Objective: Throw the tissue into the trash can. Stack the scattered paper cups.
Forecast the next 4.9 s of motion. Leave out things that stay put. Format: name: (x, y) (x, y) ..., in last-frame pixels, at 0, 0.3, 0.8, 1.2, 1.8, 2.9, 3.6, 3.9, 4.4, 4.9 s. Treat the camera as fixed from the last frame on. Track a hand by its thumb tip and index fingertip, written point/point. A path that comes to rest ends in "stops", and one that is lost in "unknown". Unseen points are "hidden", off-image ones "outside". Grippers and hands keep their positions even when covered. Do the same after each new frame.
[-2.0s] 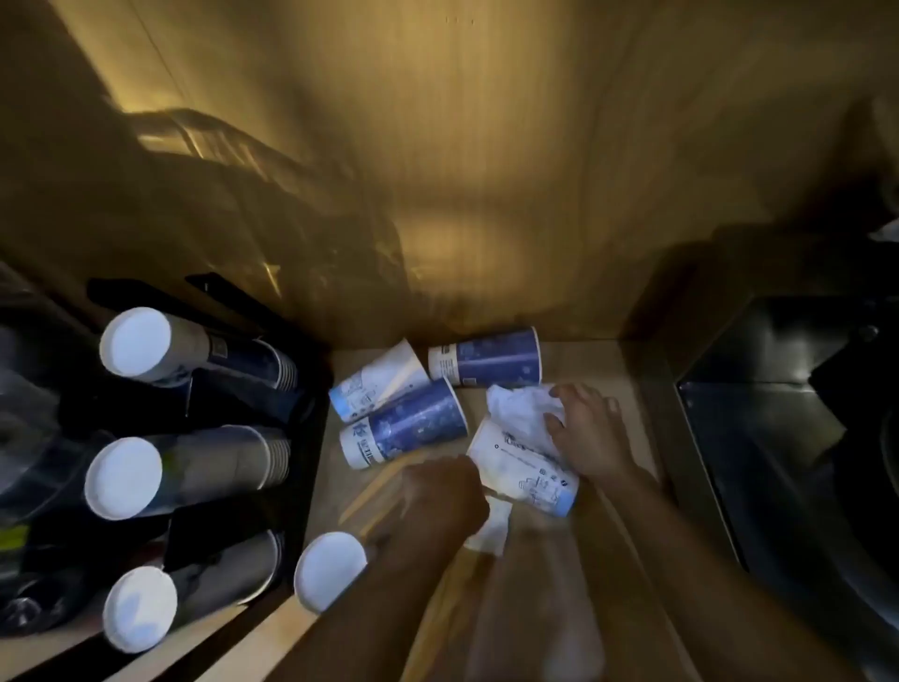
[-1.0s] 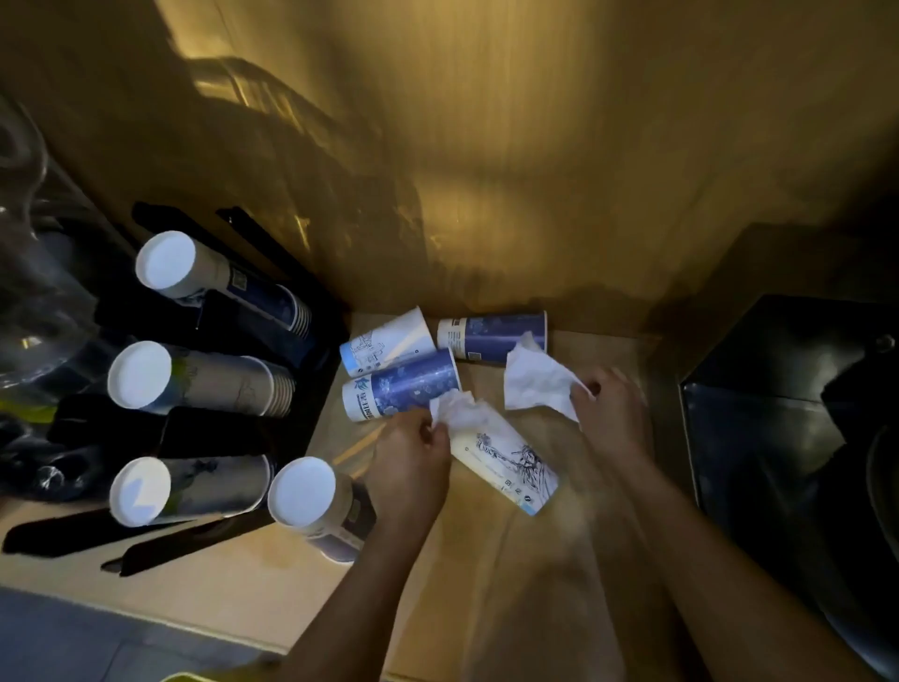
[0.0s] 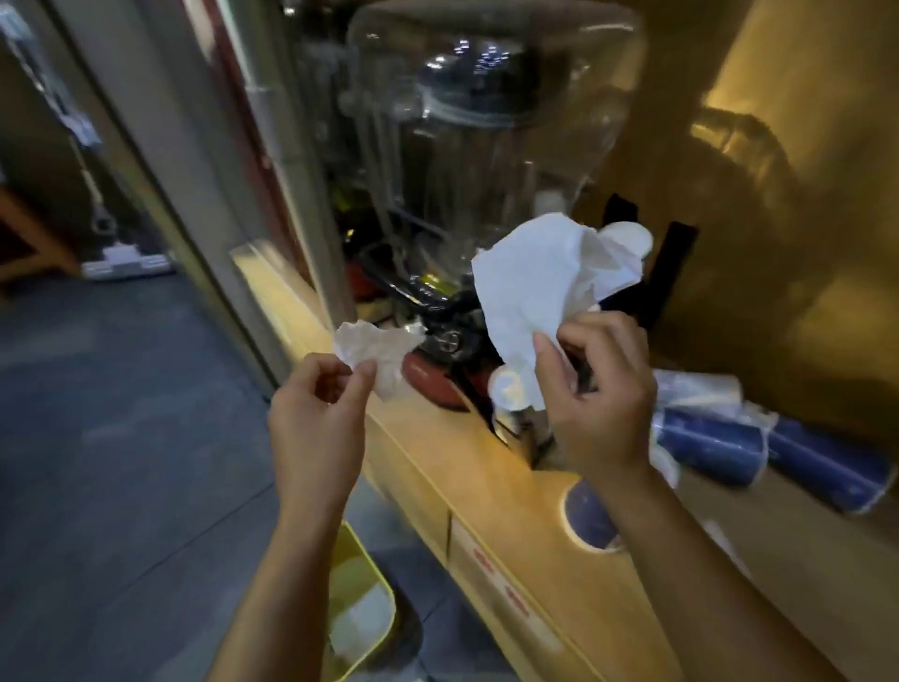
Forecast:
large white tissue: (545, 288) (292, 345) (288, 506) (335, 570) (324, 578) hidden hidden hidden hidden hidden
small white tissue: (377, 349) (218, 407) (271, 548) (318, 601) (303, 582) hidden hidden hidden hidden hidden
white printed paper cup: (698, 392) (698, 392) (698, 392) (698, 392) (698, 392) (698, 392) (698, 392) (698, 392) (694, 394) (682, 406)
white printed paper cup: (722, 546) (722, 546) (722, 546) (722, 546) (722, 546) (722, 546) (722, 546) (722, 546) (699, 579) (674, 587)
left hand: (366, 356)/(369, 375) (209, 420)/(210, 437) (268, 565)/(267, 575) (310, 607)/(312, 611) (307, 589)/(296, 590) (507, 316)/(506, 293) (825, 408)/(814, 387) (769, 393)/(755, 377) (686, 394)/(679, 376) (666, 416)/(656, 383)
right hand: (548, 330)/(552, 342) (321, 384)/(332, 392) (303, 522)/(313, 528) (337, 580)/(342, 580) (330, 564)/(331, 546) (514, 312)/(526, 276) (893, 465)/(892, 441) (883, 482)/(875, 463) (760, 557)/(786, 534) (715, 601)/(754, 564)

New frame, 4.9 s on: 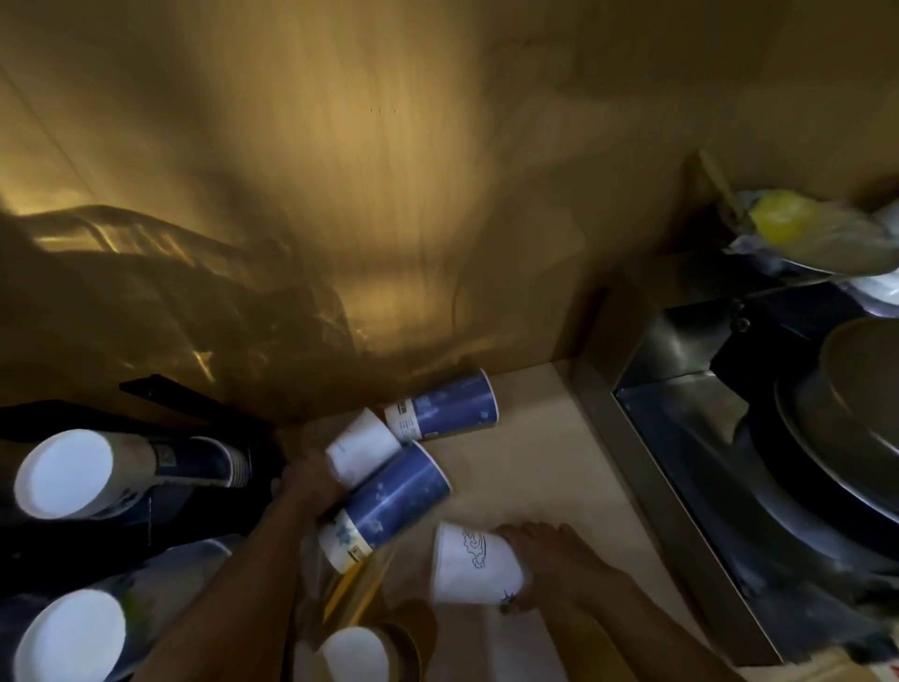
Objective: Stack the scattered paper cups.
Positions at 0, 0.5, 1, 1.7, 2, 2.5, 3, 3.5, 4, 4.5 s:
white printed paper cup: (357, 450) (356, 374) (468, 438) (497, 523) (501, 541) (503, 558) hidden hidden hidden hidden
white printed paper cup: (480, 567) (461, 513) (534, 472) (588, 440) (534, 472) (509, 512) (505, 500) (504, 508) (509, 499) (509, 499)
blue paper cup: (386, 505) (386, 505) (386, 505) (386, 505) (386, 505) (386, 505) (386, 505) (386, 505) (353, 457) (357, 451)
blue paper cup: (444, 408) (444, 408) (444, 408) (444, 408) (444, 408) (444, 408) (444, 408) (444, 408) (424, 413) (451, 405)
left hand: (351, 487)/(319, 460) (347, 397)/(289, 341) (498, 448)/(438, 378) (534, 540)/(484, 481) (539, 543)/(485, 482) (531, 532)/(487, 490) (523, 512)/(491, 473) (490, 499)/(465, 458) (361, 449)/(334, 420) (354, 484)/(321, 462)
right hand: (502, 609)/(493, 532) (477, 544)/(482, 485) (533, 472)/(562, 415) (602, 445)/(630, 394) (535, 494)/(547, 432) (505, 535)/(502, 479) (503, 515)/(509, 472) (493, 483)/(495, 454) (427, 411)/(427, 398) (409, 424)/(390, 390)

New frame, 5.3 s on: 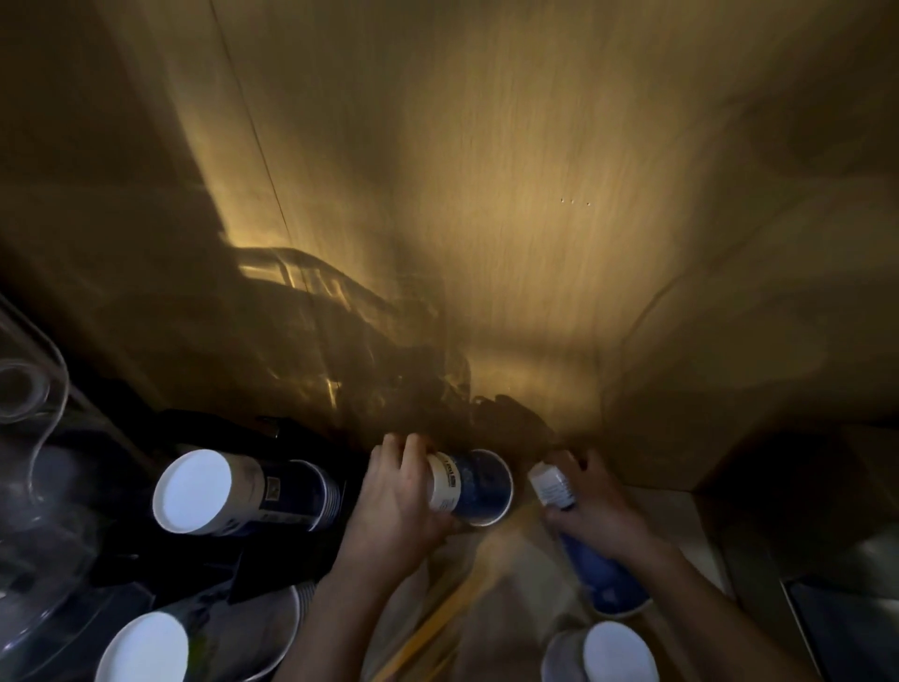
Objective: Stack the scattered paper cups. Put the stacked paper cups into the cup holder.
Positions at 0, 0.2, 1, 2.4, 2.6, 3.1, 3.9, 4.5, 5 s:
blue paper cup: (468, 485) (473, 510) (478, 562) hidden hidden hidden hidden hidden hidden
blue paper cup: (590, 541) (594, 507) (516, 468) outside stops
left hand: (461, 513)/(436, 443) (469, 530)/(469, 451) (496, 552)/(477, 482) (417, 612)/(401, 552) (356, 642)/(360, 632) outside outside/(350, 533) outside/(393, 597) outside/(426, 579)
right hand: (541, 508)/(540, 457) (562, 477)/(578, 436) (538, 489)/(571, 417) (444, 604)/(447, 595) outside outside (522, 608)/(532, 552) (474, 518)/(457, 547) (450, 508)/(452, 523)

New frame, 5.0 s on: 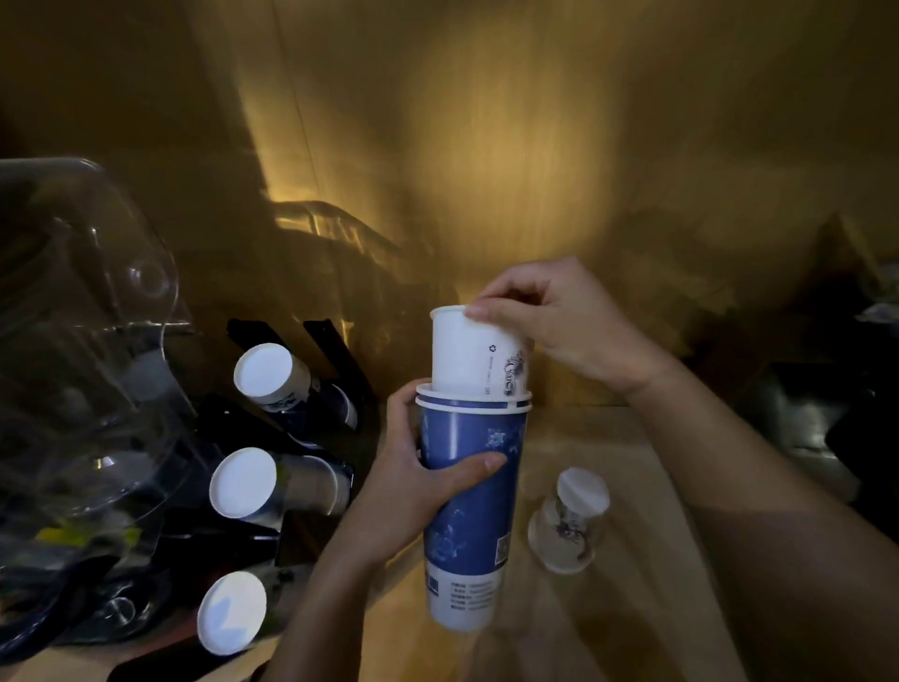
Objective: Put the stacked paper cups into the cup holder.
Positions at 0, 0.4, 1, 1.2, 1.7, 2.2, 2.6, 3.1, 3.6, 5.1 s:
stack of tall blue paper cups: (469, 506) (452, 516) (482, 538) (471, 499) (472, 530) (474, 544) (486, 504) (466, 451) (362, 384) (270, 384)
white printed paper cup: (479, 356) (473, 364) (556, 384) (631, 399) (595, 474) (577, 512) (567, 527) stops
left hand: (499, 465)/(447, 378) (480, 478)/(433, 389) (510, 516)/(476, 421) (508, 521)/(466, 431) (503, 548)/(469, 467) (502, 559)/(463, 487) (513, 504)/(476, 446) (437, 395)/(427, 388) (284, 340)/(287, 302) (340, 343)/(299, 301)
right hand: (463, 308)/(464, 316) (485, 310)/(445, 288) (577, 407)/(596, 334) (600, 444)/(649, 384) (559, 521)/(606, 468) (546, 543)/(593, 509) (598, 519)/(610, 450) (503, 487)/(485, 390) (352, 417)/(364, 298) (349, 346)/(354, 306)

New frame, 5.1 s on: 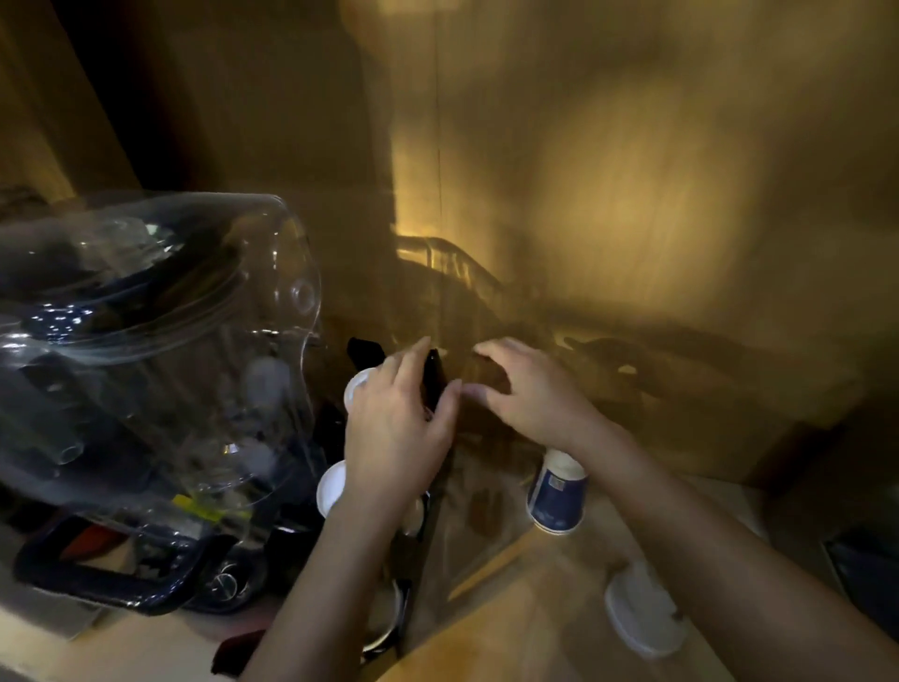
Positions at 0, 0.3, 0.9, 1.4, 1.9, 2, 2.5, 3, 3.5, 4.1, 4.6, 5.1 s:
blue paper cup: (559, 492) (559, 492) (559, 492) (559, 492) (559, 492) (559, 492) (559, 492) (559, 492) (565, 470) (560, 491) (509, 336) (368, 334)
white printed paper cup: (648, 609) (648, 609) (660, 636) (584, 546) (407, 445) (371, 444) (359, 487) (353, 499) stops
left hand: (458, 378)/(423, 332) (603, 499)/(576, 426) outside/(649, 614) (602, 612)/(563, 532) (350, 476)/(368, 449) (312, 459)/(344, 439) (353, 490)/(331, 449) (453, 449)/(434, 405) (566, 488)/(537, 447) (577, 551)/(546, 496) (520, 420)/(458, 353) (405, 396)/(352, 338)
right hand: (460, 379)/(466, 341) (609, 425)/(618, 402) (645, 661)/(660, 587) (568, 553)/(587, 478) (397, 461)/(422, 346) (358, 467)/(379, 348) (360, 507)/(352, 448) (447, 444)/(438, 414) (564, 435)/(576, 393) (546, 485)/(553, 420) (502, 339)/(529, 238) (341, 352)/(360, 247)

